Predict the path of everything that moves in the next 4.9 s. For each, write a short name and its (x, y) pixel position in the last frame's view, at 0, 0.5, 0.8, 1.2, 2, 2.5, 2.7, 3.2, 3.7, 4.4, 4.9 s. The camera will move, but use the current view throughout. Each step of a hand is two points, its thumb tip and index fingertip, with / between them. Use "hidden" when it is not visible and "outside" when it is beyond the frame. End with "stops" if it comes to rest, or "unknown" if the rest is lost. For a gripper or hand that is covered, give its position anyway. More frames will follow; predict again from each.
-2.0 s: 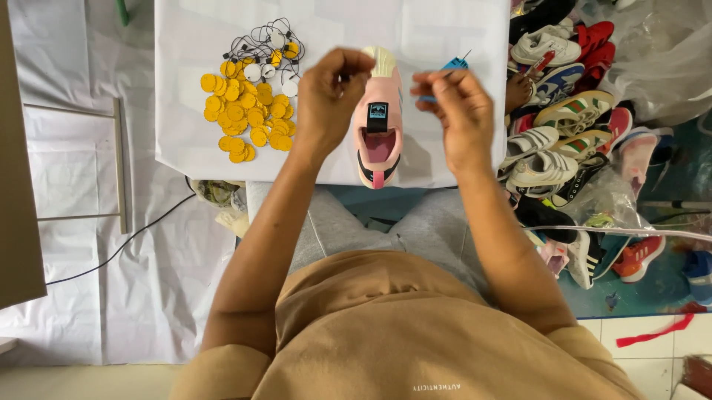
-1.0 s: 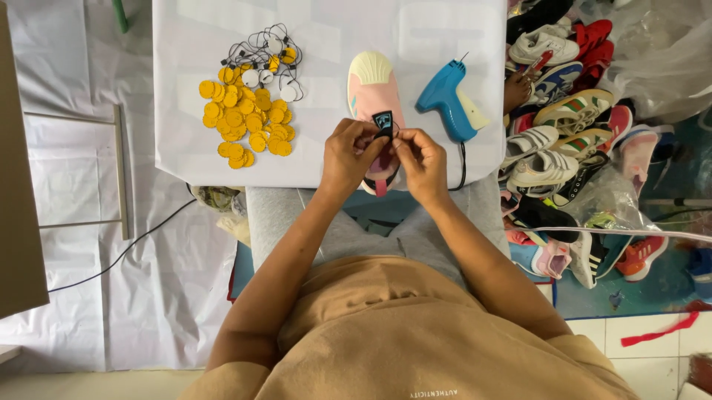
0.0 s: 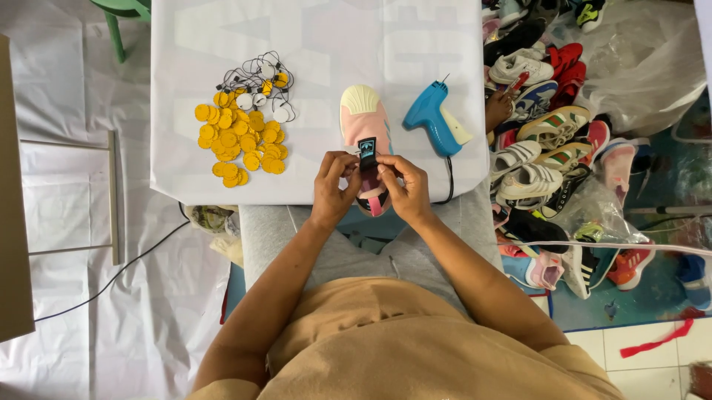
right hand: (382, 166)/(376, 159) (385, 165)/(377, 156) (389, 161)/(382, 156) (393, 157)/(386, 150) (391, 159)/(385, 155) (394, 155)/(391, 144) (391, 156)/(384, 148) (389, 155)/(384, 148) (387, 157)/(386, 151) stops

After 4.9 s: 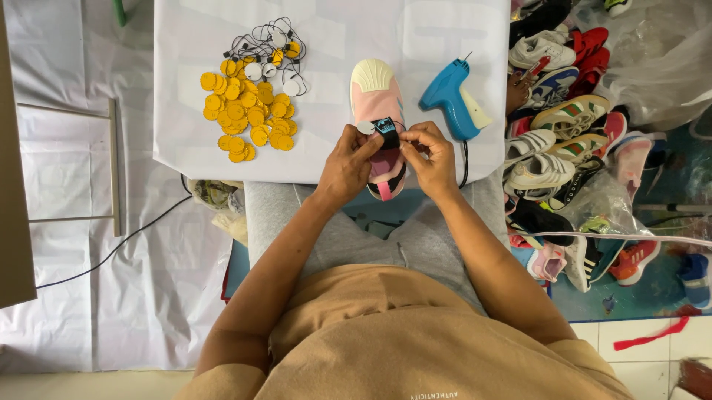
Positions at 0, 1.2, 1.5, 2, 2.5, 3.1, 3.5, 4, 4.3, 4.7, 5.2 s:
left hand: (363, 154)/(385, 140) (396, 151)/(390, 145) (396, 148)/(388, 146) (394, 151)/(383, 150) (391, 151)/(378, 151) stops
right hand: (401, 142)/(400, 136) (401, 149)/(403, 146) (403, 148)/(403, 145) (405, 145)/(409, 141) (401, 146)/(404, 144) (398, 150)/(400, 147) (396, 152)/(399, 146) (393, 155)/(398, 145) (398, 153)/(403, 139) (440, 139)/(445, 127) (406, 150)/(409, 143)

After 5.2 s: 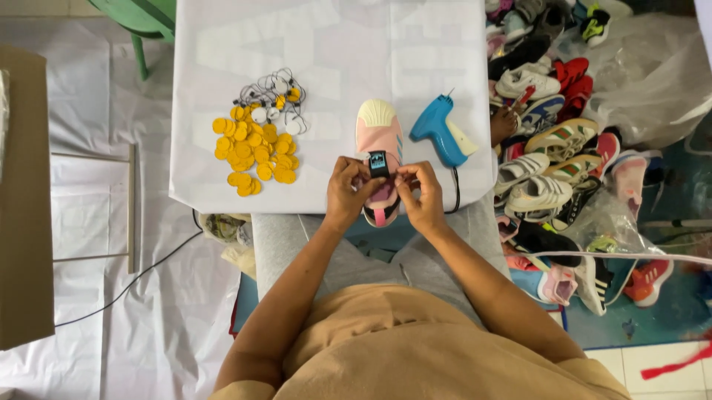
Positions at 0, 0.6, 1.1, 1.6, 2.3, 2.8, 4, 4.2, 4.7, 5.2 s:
yellow and white round tag on black string: (363, 157) (362, 159) (362, 157) (365, 159) (364, 160) (363, 165) (376, 160) (379, 166) (388, 174) (392, 176)
left hand: (383, 180)/(370, 178) (384, 182)/(369, 180) (385, 183)/(370, 180) (383, 183)/(371, 180) (380, 180)/(371, 176) (375, 172)/(368, 174) (389, 187)/(389, 183) (385, 187)/(386, 182) (379, 178)/(379, 171) (369, 173)/(377, 164)
right hand: (397, 177)/(399, 170) outside/(465, 374) unknown

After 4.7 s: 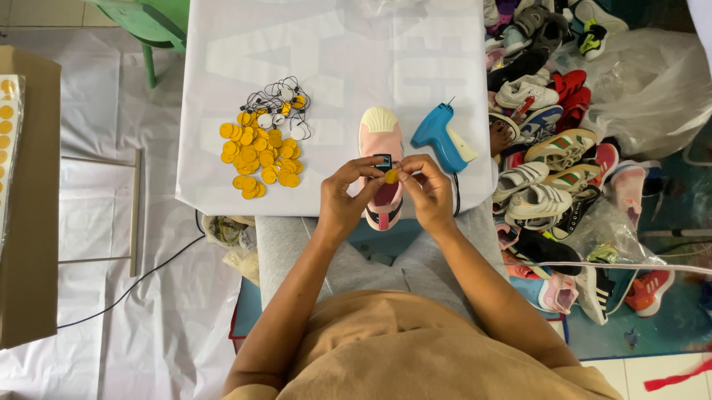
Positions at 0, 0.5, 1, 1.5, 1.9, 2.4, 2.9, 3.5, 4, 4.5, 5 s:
left hand: (383, 179)/(383, 173) (374, 175)/(382, 166) (374, 173)/(378, 167) (374, 174)/(378, 166) (373, 170)/(379, 163) (384, 175)/(390, 168) (392, 182)/(396, 175) (400, 183)/(401, 178) (400, 182)/(401, 176) (396, 182)/(400, 173) (394, 182)/(400, 175)
right hand: (399, 171)/(398, 173) (402, 175)/(402, 174) (411, 171)/(408, 170) (413, 171)/(413, 171) (407, 175)/(404, 168) (401, 177)/(400, 171) (410, 179)/(408, 171) (413, 178)/(408, 170) (410, 179)/(408, 169) (403, 182)/(405, 168) (394, 184)/(396, 178)

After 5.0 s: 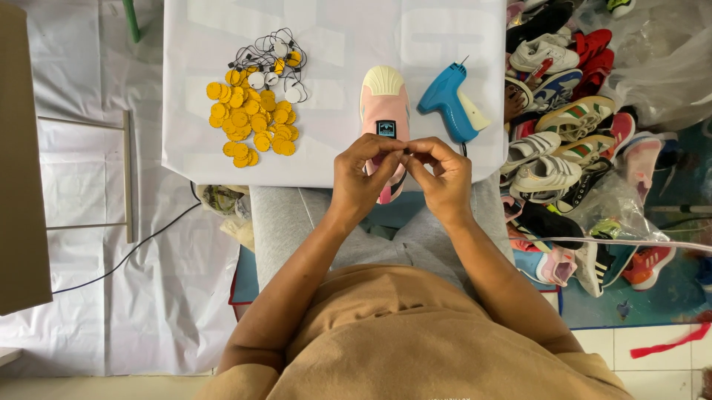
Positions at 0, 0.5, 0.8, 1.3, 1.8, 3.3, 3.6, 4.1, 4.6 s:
yellow and white round tag on black string: (405, 152) (409, 147) (408, 146) (406, 146) (406, 147) (390, 166) (391, 166) (390, 166) (393, 152)
left hand: (398, 152)/(405, 144) (403, 151)/(405, 144) (404, 150)/(404, 146) (403, 149)/(403, 147) (404, 150)/(403, 148) (379, 167)/(370, 162) (378, 166)/(366, 161) (378, 165)/(371, 159) (381, 161)/(377, 162)
right hand: (398, 154)/(400, 147) (418, 145)/(412, 140) (415, 144)/(412, 141) (415, 145)/(410, 143) (413, 147)/(410, 145) (395, 173)/(392, 161) (394, 172)/(391, 160) (394, 171)/(391, 161) (396, 165)/(397, 145)

